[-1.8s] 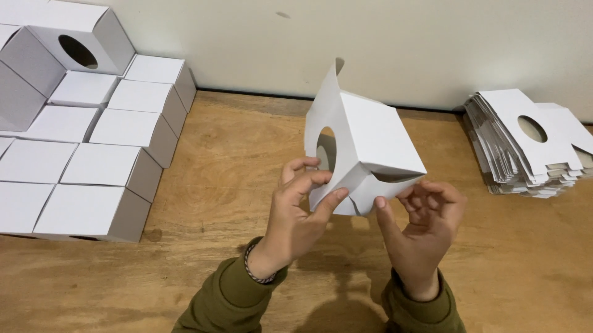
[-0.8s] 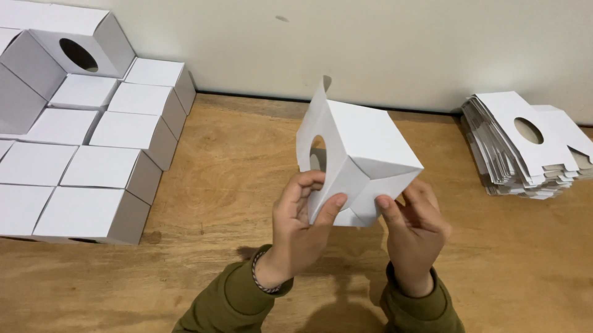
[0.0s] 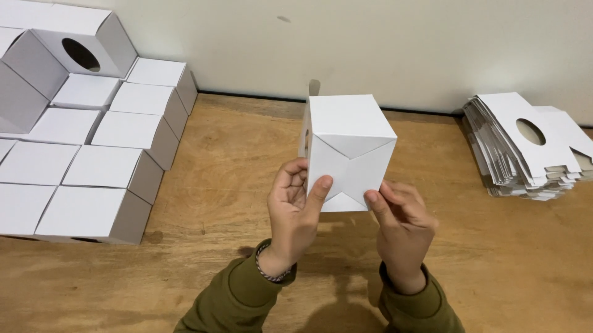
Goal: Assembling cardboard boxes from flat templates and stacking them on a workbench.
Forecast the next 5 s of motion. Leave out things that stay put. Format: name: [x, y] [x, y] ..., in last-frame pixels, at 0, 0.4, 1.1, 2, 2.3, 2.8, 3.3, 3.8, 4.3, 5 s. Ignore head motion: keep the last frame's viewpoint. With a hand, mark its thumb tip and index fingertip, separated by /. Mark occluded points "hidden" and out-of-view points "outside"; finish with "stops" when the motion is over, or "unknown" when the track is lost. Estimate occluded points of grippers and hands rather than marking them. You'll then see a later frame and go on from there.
white cardboard box with oval window: [347, 153] [339, 148] [358, 185] [352, 181] [361, 162] [398, 150] [382, 164] [360, 186] [393, 166] [372, 197]
left hand: [328, 181]/[313, 162] [325, 174]/[311, 158] [354, 216]/[355, 203] [353, 215]/[359, 194] [373, 215]/[374, 177] [359, 201]/[353, 156] [341, 201]/[319, 138] [322, 244]/[323, 132] [320, 172]/[298, 127] [333, 235]/[338, 198]
right hand: [372, 196]/[379, 187] [359, 196]/[375, 173] [398, 199]/[400, 195] [392, 192]/[401, 161] [407, 178]/[399, 140] [459, 173]/[427, 134] [363, 226]/[437, 166] [419, 238]/[468, 180] [414, 205]/[472, 165] [429, 209]/[441, 186]

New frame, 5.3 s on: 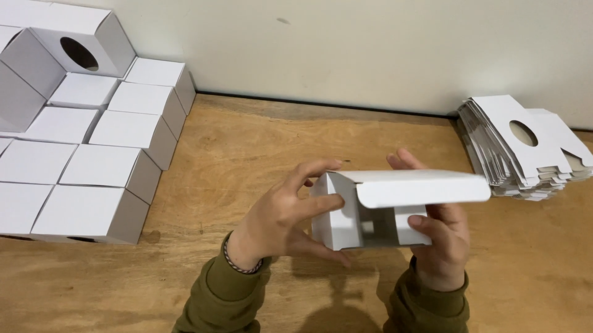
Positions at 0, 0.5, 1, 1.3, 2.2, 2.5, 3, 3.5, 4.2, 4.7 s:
white cardboard box with oval window: [380, 205] [375, 204] [377, 191] [380, 182] [364, 183] [367, 190] [363, 190] [366, 188] [374, 193] [376, 194]
left hand: [347, 265]/[345, 198] [337, 250]/[342, 219] [324, 211]/[353, 176] [335, 191]/[318, 144] [347, 200]/[331, 141] [341, 200]/[335, 151] [331, 186]/[326, 147] [351, 238]/[344, 158] [321, 220]/[358, 187] [321, 217]/[362, 184]
right hand: [413, 220]/[407, 166] [409, 209]/[408, 160] [400, 198]/[410, 156] [383, 190]/[401, 153] [380, 187]/[397, 155] [375, 203]/[403, 157] [383, 198]/[396, 161] [409, 193]/[418, 156] [371, 206]/[393, 167] [382, 205]/[410, 167]

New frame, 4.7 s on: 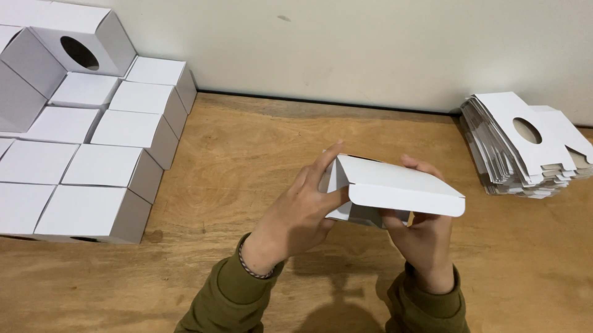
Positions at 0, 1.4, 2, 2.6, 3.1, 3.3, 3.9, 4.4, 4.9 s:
white cardboard box with oval window: [378, 191] [360, 208] [358, 212] [350, 224] [348, 250] [349, 251] [349, 252] [366, 209] [372, 205]
left hand: [323, 215]/[363, 182] [336, 239]/[327, 148] [333, 242]/[328, 152] [336, 250]/[347, 182] [341, 271]/[363, 211] [339, 274]/[363, 213] [341, 274]/[364, 218] [352, 235]/[355, 186] [359, 238]/[366, 220]
right hand: [384, 202]/[412, 164] [409, 220]/[408, 210] [402, 223]/[407, 216] [392, 247]/[374, 247] [368, 256]/[352, 240] [367, 257]/[355, 252] [364, 258]/[350, 254] [385, 241]/[388, 219] [392, 232]/[398, 222]

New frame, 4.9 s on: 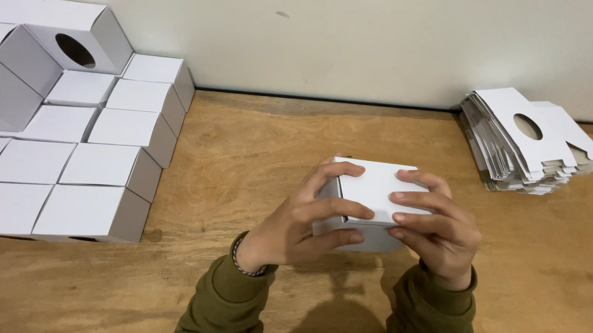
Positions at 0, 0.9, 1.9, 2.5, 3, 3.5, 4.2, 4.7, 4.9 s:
white cardboard box with oval window: [372, 203] [371, 207] [393, 169] [396, 158] [242, 163] outside outside outside outside
left hand: [359, 238]/[366, 219] [351, 227]/[356, 217] [354, 237]/[310, 163] [349, 188]/[324, 147] [251, 182]/[222, 161] outside outside outside outside
right hand: [393, 231]/[398, 221] [405, 237]/[414, 229] [388, 223]/[448, 155] [444, 189]/[471, 173] [307, 194]/[319, 160] [64, 217]/[9, 180] outside outside outside

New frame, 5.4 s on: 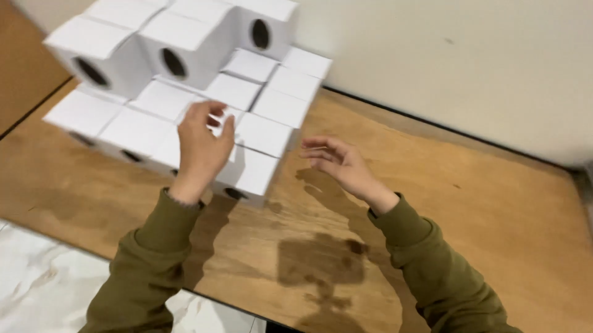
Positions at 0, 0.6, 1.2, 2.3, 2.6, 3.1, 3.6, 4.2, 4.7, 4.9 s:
white cardboard box template with oval window: outside outside outside outside outside outside outside outside [582, 309] outside
left hand: [229, 119]/[223, 108] [430, 143]/[415, 136] [473, 121]/[446, 111] outside outside [541, 315]/[563, 312] outside outside outside/[561, 229] outside/[582, 236]
right hand: [313, 164]/[307, 138] [476, 153]/[482, 134] [495, 143]/[506, 126] [580, 303]/outside [567, 328]/outside outside outside outside outside outside

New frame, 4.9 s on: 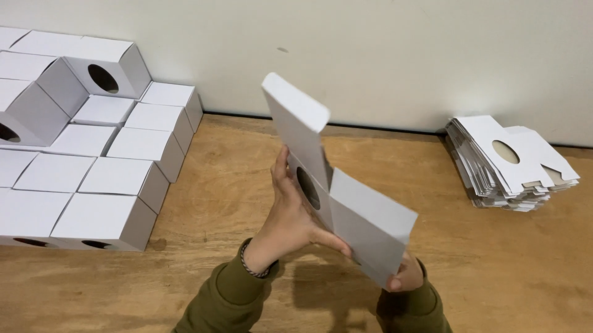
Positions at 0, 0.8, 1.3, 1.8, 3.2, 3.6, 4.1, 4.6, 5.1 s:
white cardboard box template with oval window: [345, 203] [360, 199] [362, 205] [357, 189] [329, 181] [329, 184] [335, 185] [327, 182] [319, 179]
left hand: [347, 252]/[279, 148] [331, 258]/[299, 141] [329, 277]/[313, 152] [338, 256]/[298, 141] [326, 198]/[317, 193] [338, 261]/[314, 185] [323, 251]/[336, 205] [326, 196]/[305, 189] [323, 204]/[336, 197]
right hand: [380, 284]/[351, 233] [386, 267]/[380, 203] [386, 250]/[388, 195] [394, 245]/[381, 198] [375, 216]/[397, 190] [377, 220]/[373, 200] [384, 220]/[402, 170] [365, 221]/[381, 176] [362, 209]/[347, 185]

